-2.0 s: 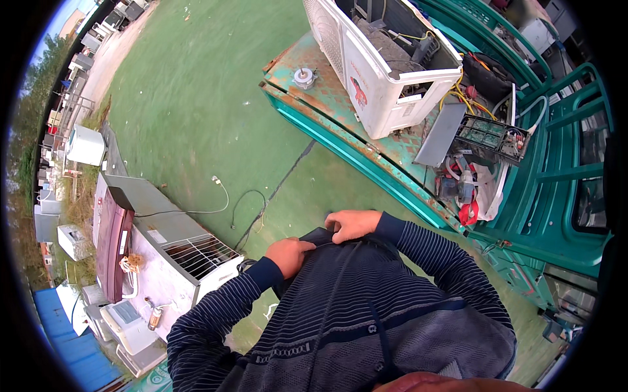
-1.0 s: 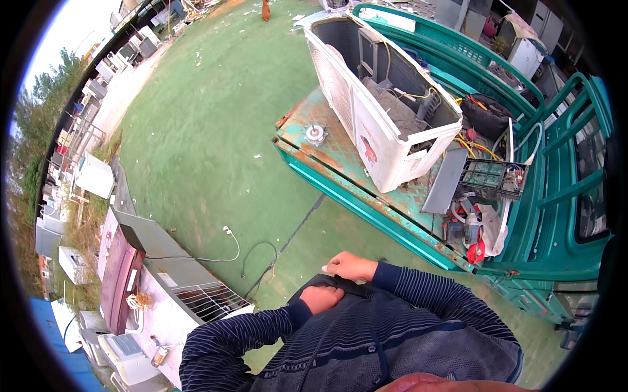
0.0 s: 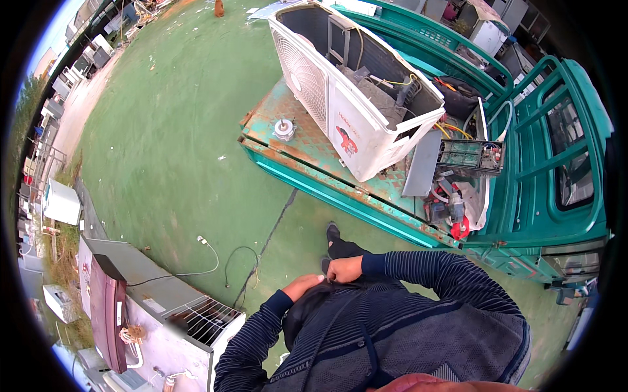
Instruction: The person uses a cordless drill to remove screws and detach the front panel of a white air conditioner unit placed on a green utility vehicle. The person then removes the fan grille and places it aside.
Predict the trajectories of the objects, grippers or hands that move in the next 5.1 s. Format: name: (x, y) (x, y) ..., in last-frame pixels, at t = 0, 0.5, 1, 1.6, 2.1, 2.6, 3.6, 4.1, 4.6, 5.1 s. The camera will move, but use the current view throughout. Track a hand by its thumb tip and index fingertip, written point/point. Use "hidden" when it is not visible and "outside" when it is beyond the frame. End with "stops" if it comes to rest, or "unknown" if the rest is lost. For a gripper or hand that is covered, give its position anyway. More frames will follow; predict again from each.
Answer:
white air conditioner front panel with fan grille: (330, 108) (330, 108) (330, 108) (315, 92) (299, 85) (274, 69) (319, 102) (308, 108) (297, 99) (308, 99)
small round silver fan motor: (285, 128) (285, 128) (285, 128) (277, 129) (265, 121) stops
long screwdriver bit: hidden hidden hidden hidden hidden hidden hidden hidden (383, 213) (382, 237)
left hand: (319, 275)/(326, 284) (272, 238)/(273, 247) (287, 140)/(278, 138) (281, 134)/(282, 133) (266, 124)/(265, 123) (239, 25)/(248, 26) (298, 58)/(303, 44) (303, 54)/(305, 42) (295, 160)/(289, 161) (369, 237)/(366, 234)
right hand: (336, 283)/(335, 284) (311, 224)/(314, 229) (314, 118)/(316, 117) (299, 46)/(306, 48) (294, 49)/(297, 49) (264, 78)/(269, 69) (388, 189)/(401, 198) (406, 209)/(406, 212) (409, 222)/(411, 222) (360, 261)/(363, 262)

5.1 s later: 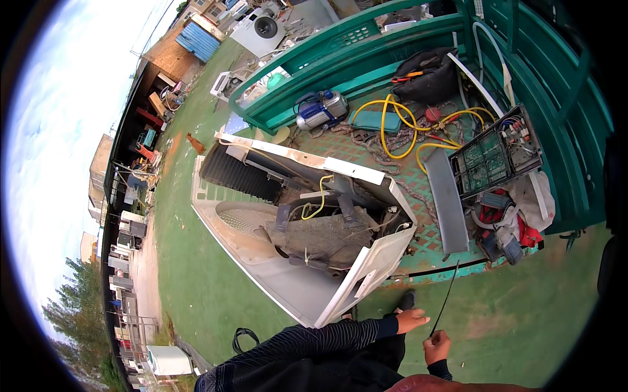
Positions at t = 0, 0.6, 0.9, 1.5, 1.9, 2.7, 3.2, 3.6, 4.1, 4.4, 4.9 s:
cordless drill: (502, 245) (502, 245) (499, 240) outside (213, 385) (167, 356) (160, 337) (160, 341) (160, 350) (152, 350) (163, 347)
long screwdriver bit: (444, 302) (413, 316) (394, 326) (336, 379) (238, 320) (208, 324) (194, 294) (194, 301) (191, 313) (179, 319) (204, 308)
left hand: (425, 321)/(423, 313) (392, 325)/(392, 324) (373, 332)/(374, 331) (315, 371)/(315, 365) (239, 324)/(242, 344) (210, 326)/(209, 338) (196, 289)/(194, 303) (196, 297)/(193, 309) (192, 311)/(193, 324) (180, 318)/(184, 332) (193, 311)/(193, 325)
right hand: (430, 340)/(432, 339) (493, 253)/(503, 247) (498, 242)/(504, 237) outside/(395, 391) outside/(296, 389) (221, 372)/(230, 370) (213, 352)/(222, 349) (214, 350)/(221, 347) (216, 355)/(220, 354) (206, 356)/(211, 352) (215, 347)/(222, 345)

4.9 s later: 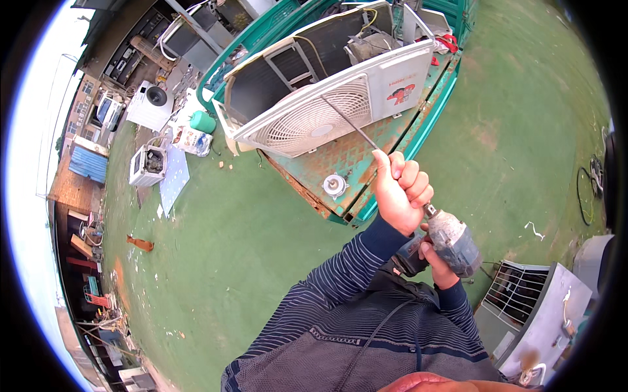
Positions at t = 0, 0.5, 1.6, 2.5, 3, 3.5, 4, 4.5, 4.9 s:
cordless drill: (442, 247) (431, 246) (414, 241) (426, 225) (408, 250) (369, 245) (368, 235) (389, 194) (389, 190)
long screwdriver bit: (376, 148) (362, 148) (339, 159) (404, 130) (396, 173) (372, 187) (376, 183) (401, 150) (400, 146)
left hand: (375, 151)/(396, 174) (360, 156)/(383, 175) (339, 165)/(363, 180) (375, 113)/(371, 103) (320, 80)/(308, 51) (319, 71)/(305, 37) (309, 65)/(299, 33) stops
right hand: (422, 247)/(424, 232) (415, 244)/(421, 214) (404, 236)/(398, 235) (419, 227)/(416, 214) (402, 250)/(400, 240) (367, 241)/(365, 235) (367, 230)/(365, 225) (391, 188)/(389, 185) (391, 184)/(387, 180)

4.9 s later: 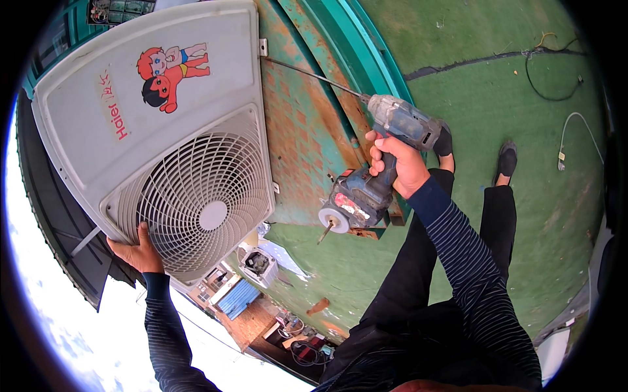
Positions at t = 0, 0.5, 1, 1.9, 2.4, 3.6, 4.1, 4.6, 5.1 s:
white air conditioner front panel with fan grille: (172, 147) (172, 147) (172, 147) (172, 147) (172, 147) (172, 147) (154, 167) (183, 189) (212, 214)
cordless drill: (391, 152) (389, 147) (390, 149) (405, 141) (451, 178) (588, 136) (580, 124) hidden hidden
long screwdriver bit: (314, 75) (312, 71) (310, 73) (313, 78) (339, 72) (476, 15) (444, 6) outside (506, 45)
left hand: (140, 222)/(107, 233) (142, 223)/(108, 235) (142, 223)/(108, 234) (142, 226)/(112, 238) (243, 126)/(243, 121) outside (115, 221)/(91, 228) (170, 243)/(158, 244) (199, 252)/(195, 243)
right hand: (380, 141)/(371, 138) (381, 137)/(372, 134) (379, 139)/(370, 136) (393, 135)/(386, 133) (440, 168)/(431, 158) (582, 121)/(570, 114) (565, 120)/(557, 107) unknown

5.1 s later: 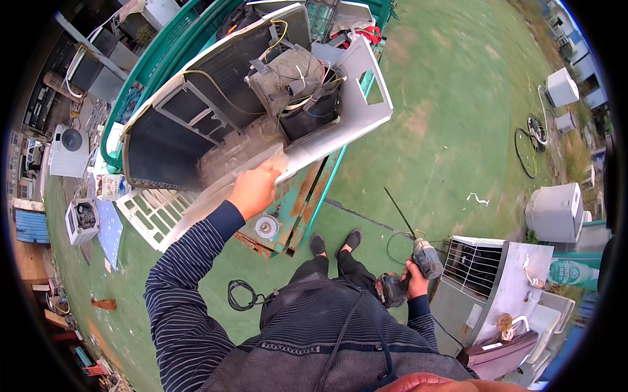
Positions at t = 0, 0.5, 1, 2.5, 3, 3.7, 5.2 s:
white air conditioner front panel with fan grille: (270, 174) (313, 180) (425, 219) (427, 197) stops
cordless drill: (414, 270) (426, 288) (445, 283) (420, 326) (496, 309) (524, 284) (519, 281)
long screwdriver bit: (399, 212) (424, 227) (435, 231) (427, 284) (516, 256) (539, 246) hidden
left hand: (272, 185)/(275, 180) (277, 202)/(278, 189) (450, 252)/(453, 222) (434, 195)/(433, 178) (284, 273)/(280, 270) (301, 316)/(297, 313) (323, 341)/(323, 339)
right hand: (410, 263)/(408, 261) (423, 279)/(422, 276) (434, 275)/(434, 274) (412, 321)/(414, 319) (483, 303)/(486, 298) (516, 277)/(518, 273) (428, 274)/(429, 275)

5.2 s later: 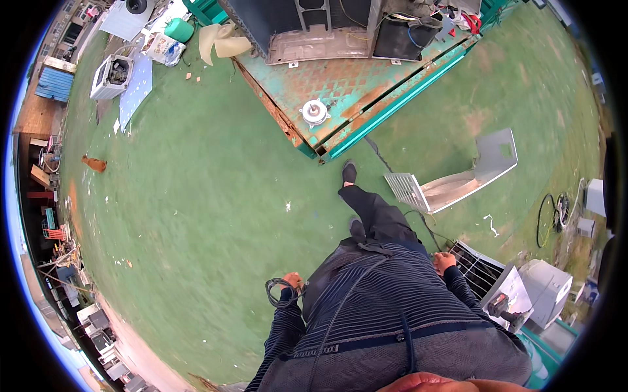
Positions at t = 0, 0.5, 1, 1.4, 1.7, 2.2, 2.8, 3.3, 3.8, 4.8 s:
small round silver fan motor: (314, 112) (314, 112) (314, 114) (316, 119) (313, 120) (310, 45) (326, 88) stops
left hand: (297, 274)/(297, 272) (252, 271)/(252, 271) (227, 246)/(231, 247) (198, 169)/(199, 170) (211, 124)/(213, 125) (283, 68)/(283, 70) (302, 8)/(301, 13) (300, 9)/(303, 12) (272, 85)/(275, 90) (263, 167)/(260, 171)
right hand: (435, 252)/(434, 255) (379, 156)/(379, 160) (322, 118)/(327, 135) (324, 117)/(328, 138) (315, 116)/(319, 132) (312, 49)/(319, 66) (317, 95)/(343, 99) (323, 3)/(321, 10) (316, 5)/(319, 11) (420, 304)/(415, 306)

